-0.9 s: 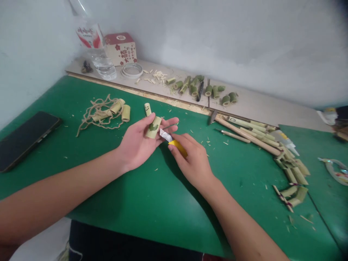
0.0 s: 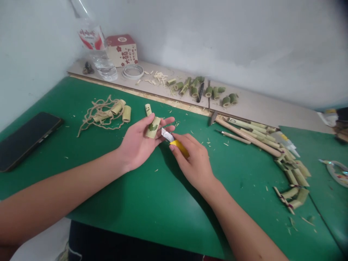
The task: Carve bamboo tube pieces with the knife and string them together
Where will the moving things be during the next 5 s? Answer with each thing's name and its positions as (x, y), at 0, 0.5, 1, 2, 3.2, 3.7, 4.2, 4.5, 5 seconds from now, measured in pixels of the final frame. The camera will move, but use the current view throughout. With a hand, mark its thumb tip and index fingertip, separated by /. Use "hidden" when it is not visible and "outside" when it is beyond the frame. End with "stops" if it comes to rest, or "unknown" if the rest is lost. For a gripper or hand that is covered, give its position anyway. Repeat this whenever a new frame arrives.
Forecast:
short green bamboo tube: (153, 128) (155, 129) (162, 130) (164, 134) stops
yellow and black utility knife: (178, 146) (185, 144) (185, 143) (183, 148) (183, 148) (183, 146) stops
left hand: (157, 110)/(163, 124) (159, 112)/(163, 124) (178, 130)/(173, 130) (184, 145)/(176, 132) (177, 147)/(177, 133) (178, 145)/(176, 132) (176, 141)/(175, 131) (182, 146)/(178, 138) (182, 146)/(178, 131)
right hand: (172, 145)/(167, 136) (178, 142)/(174, 133) (178, 141)/(174, 132) (174, 147)/(169, 142) (175, 148)/(173, 147) (176, 147)/(174, 146) (176, 144)/(174, 141) stops

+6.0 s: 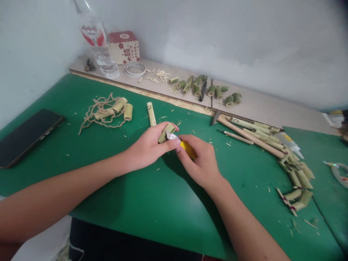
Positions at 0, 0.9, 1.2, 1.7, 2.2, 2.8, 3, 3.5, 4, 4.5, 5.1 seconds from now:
right hand: (176, 146)/(173, 142) (174, 145)/(171, 140) (173, 148)/(170, 143) (174, 144)/(173, 139) (172, 147)/(170, 144) (174, 149)/(170, 146) (174, 148)/(171, 145) (174, 151)/(170, 151) (174, 150)/(172, 145) (174, 148)/(171, 145) (172, 151)/(174, 156)

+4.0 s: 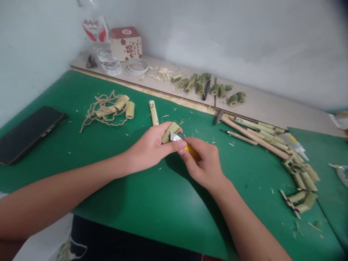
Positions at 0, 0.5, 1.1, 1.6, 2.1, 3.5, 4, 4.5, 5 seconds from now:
left hand: (191, 143)/(181, 138) (193, 142)/(180, 139) (191, 146)/(181, 135) (193, 144)/(180, 138) (192, 143)/(180, 136) (193, 142)/(179, 136) (191, 150)/(182, 134) (194, 146)/(180, 140) (189, 142)/(170, 143)
right hand: (176, 149)/(175, 144) (176, 147)/(174, 144) (174, 151)/(176, 156) (174, 150)/(176, 151) (173, 150)/(174, 152) (176, 144)/(178, 145) (173, 153)/(177, 157) (177, 150)/(178, 154) (175, 148)/(177, 150)

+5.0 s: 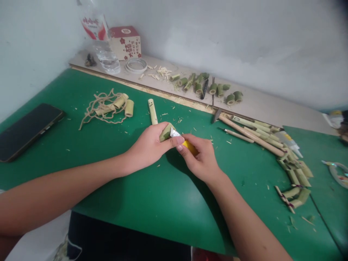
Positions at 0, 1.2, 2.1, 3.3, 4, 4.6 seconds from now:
right hand: (173, 145)/(175, 147) (171, 150)/(180, 156) (171, 147)/(177, 150) (172, 147)/(178, 151) (172, 147)/(176, 152) (174, 142)/(176, 145)

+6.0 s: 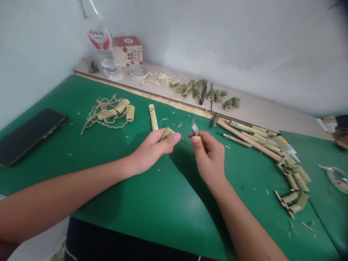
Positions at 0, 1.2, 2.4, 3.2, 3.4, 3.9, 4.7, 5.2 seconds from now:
short green bamboo tube: (167, 135) (159, 132) (164, 136) (159, 132) (158, 131) (165, 118) (166, 125) (166, 128)
yellow and black utility knife: (200, 139) (208, 147) (220, 143) (212, 144) (211, 143) (208, 145) stops
left hand: (187, 134)/(169, 144) (163, 123)/(170, 133) (170, 127)/(176, 145) unknown
right hand: (189, 135)/(187, 141) (214, 123)/(205, 131) (211, 130)/(218, 131) (201, 132)/(209, 133) (201, 132)/(209, 132) (197, 133)/(205, 134) stops

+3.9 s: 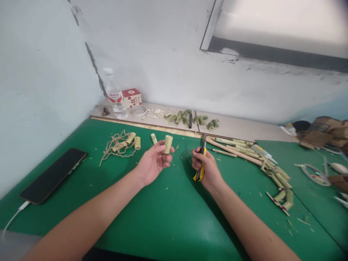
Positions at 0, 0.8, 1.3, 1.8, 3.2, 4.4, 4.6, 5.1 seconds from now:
short green bamboo tube: (167, 144) (168, 149) (169, 151) (169, 151) (170, 150) (172, 153) stops
yellow and black utility knife: (201, 159) (200, 161) (200, 161) (198, 162) (195, 165) (188, 172) stops
left hand: (167, 146)/(165, 144) (166, 149)/(174, 147) (169, 150)/(176, 150) (172, 150)/(177, 151) (173, 147)/(177, 150) (177, 156)/(172, 149) stops
right hand: (192, 152)/(198, 152) (191, 153)/(197, 152) (190, 153)/(196, 152) (189, 154)/(195, 153) (185, 159)/(189, 155) (184, 163)/(180, 171) stops

